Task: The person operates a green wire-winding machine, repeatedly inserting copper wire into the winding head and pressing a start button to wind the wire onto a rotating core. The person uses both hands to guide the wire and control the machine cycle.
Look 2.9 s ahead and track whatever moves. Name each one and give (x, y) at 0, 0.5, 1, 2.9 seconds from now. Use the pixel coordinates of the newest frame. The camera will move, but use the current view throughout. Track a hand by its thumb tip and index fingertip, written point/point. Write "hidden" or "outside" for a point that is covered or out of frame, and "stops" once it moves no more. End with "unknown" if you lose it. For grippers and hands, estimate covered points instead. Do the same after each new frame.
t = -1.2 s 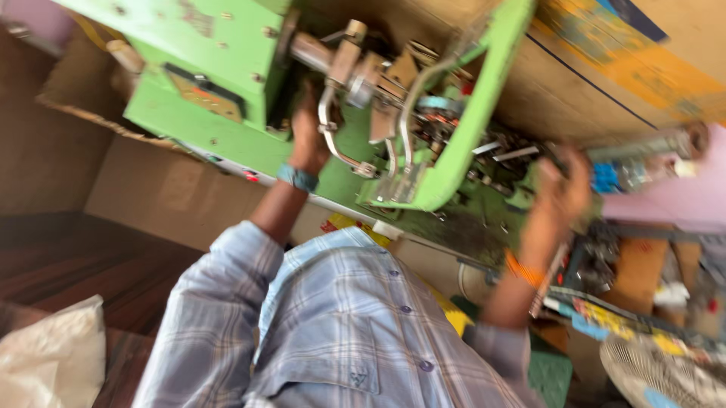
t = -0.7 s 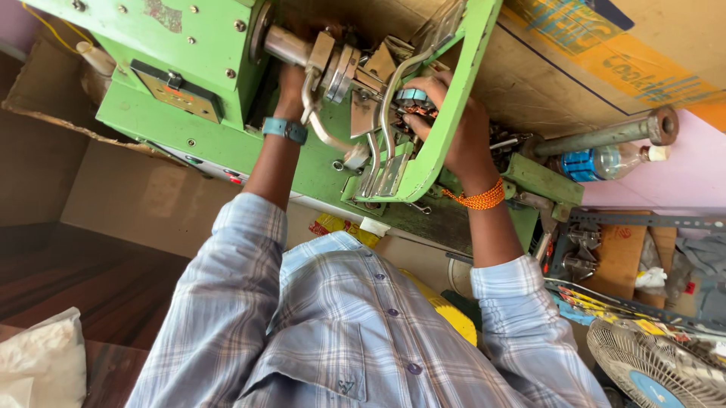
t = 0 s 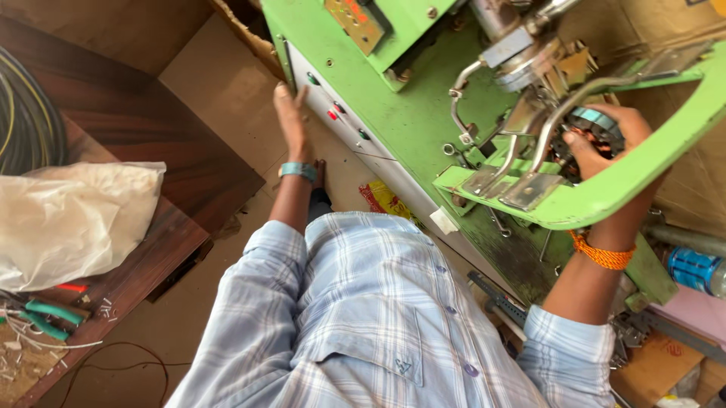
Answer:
left hand: (279, 81)/(278, 72) (295, 84)/(315, 69) (244, 374)/(250, 374) (172, 317)/(181, 305)
right hand: (570, 142)/(589, 121) (579, 78)/(600, 58) (516, 199)/(526, 177) (182, 258)/(164, 257)

